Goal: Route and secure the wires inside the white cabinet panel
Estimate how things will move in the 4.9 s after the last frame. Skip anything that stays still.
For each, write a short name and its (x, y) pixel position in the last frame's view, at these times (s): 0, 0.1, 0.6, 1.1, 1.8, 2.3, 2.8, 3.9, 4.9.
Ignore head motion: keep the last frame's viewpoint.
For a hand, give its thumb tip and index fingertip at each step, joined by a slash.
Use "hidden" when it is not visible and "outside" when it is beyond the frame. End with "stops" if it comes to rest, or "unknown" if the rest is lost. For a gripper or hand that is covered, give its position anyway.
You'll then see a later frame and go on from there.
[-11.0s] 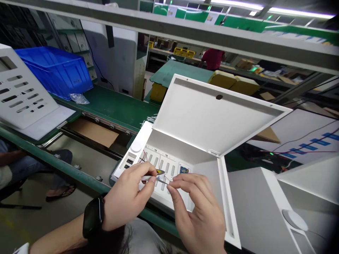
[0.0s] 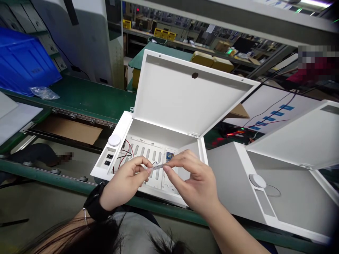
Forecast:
tape roll with yellow core: (148, 169) (147, 170) (145, 171) (133, 159) (102, 165) (103, 166) (103, 166) (111, 155) (141, 161)
left hand: (153, 168)/(152, 170) (152, 166)/(151, 169) (151, 166)/(154, 170) (137, 154)/(138, 156) (98, 160)/(95, 153) (98, 160)/(94, 153) (97, 160)/(94, 153) (109, 159)/(109, 148) (143, 163)/(146, 148)
right hand: (167, 164)/(166, 167) (169, 163)/(166, 158) (161, 166)/(159, 169) (157, 163)/(156, 165) (145, 158)/(146, 157) (145, 159)/(145, 158) (146, 159)/(144, 158) (145, 161)/(148, 155) (152, 160)/(150, 163)

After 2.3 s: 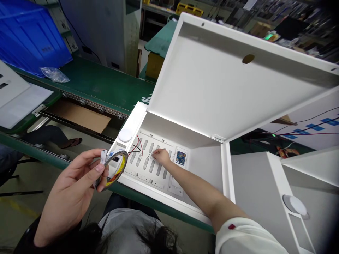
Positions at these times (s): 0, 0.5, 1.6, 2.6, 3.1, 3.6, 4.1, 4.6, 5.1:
tape roll with yellow core: (111, 169) (113, 167) (124, 155) (162, 171) (155, 173) (153, 168) (127, 172) (122, 171) (125, 170)
left hand: (106, 162)/(102, 151) (105, 162)/(101, 151) (119, 162)/(120, 147) (158, 170)/(164, 152) (158, 166)/(160, 170) (149, 154)/(148, 157) (121, 158)/(120, 154) (115, 161)/(115, 157) (118, 162)/(117, 158)
right hand: (153, 155)/(153, 154) (154, 155)/(152, 155) (154, 158)/(157, 153) (172, 169)/(168, 172) (171, 169)/(162, 164) (173, 167)/(171, 169) (166, 158)/(166, 156) (166, 159)/(167, 157) (165, 165)/(164, 161)

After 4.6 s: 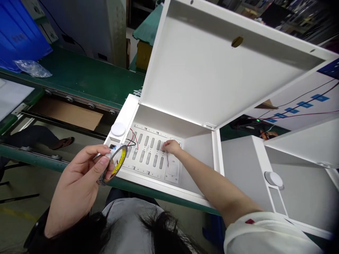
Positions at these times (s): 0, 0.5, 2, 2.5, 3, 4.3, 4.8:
tape roll with yellow core: (114, 164) (116, 163) (115, 158) (60, 131) (103, 108) (117, 100) (117, 100)
left hand: (108, 155)/(108, 152) (112, 156)/(110, 153) (109, 151)/(108, 147) (59, 126)/(34, 106) (105, 109)/(103, 96) (104, 123)/(101, 115) (106, 151)/(105, 144)
right hand: (162, 150)/(163, 149) (161, 156)/(160, 152) (160, 151)/(164, 149) (161, 149)/(167, 148) (150, 150)/(150, 152) (149, 151)/(149, 155) (148, 150)/(147, 152)

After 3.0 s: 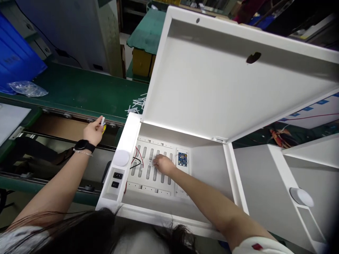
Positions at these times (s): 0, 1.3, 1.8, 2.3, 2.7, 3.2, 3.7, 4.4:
tape roll with yellow core: (102, 126) (116, 114) stops
left hand: (104, 126)/(101, 113) (104, 145)/(101, 137) (108, 184)/(107, 173) stops

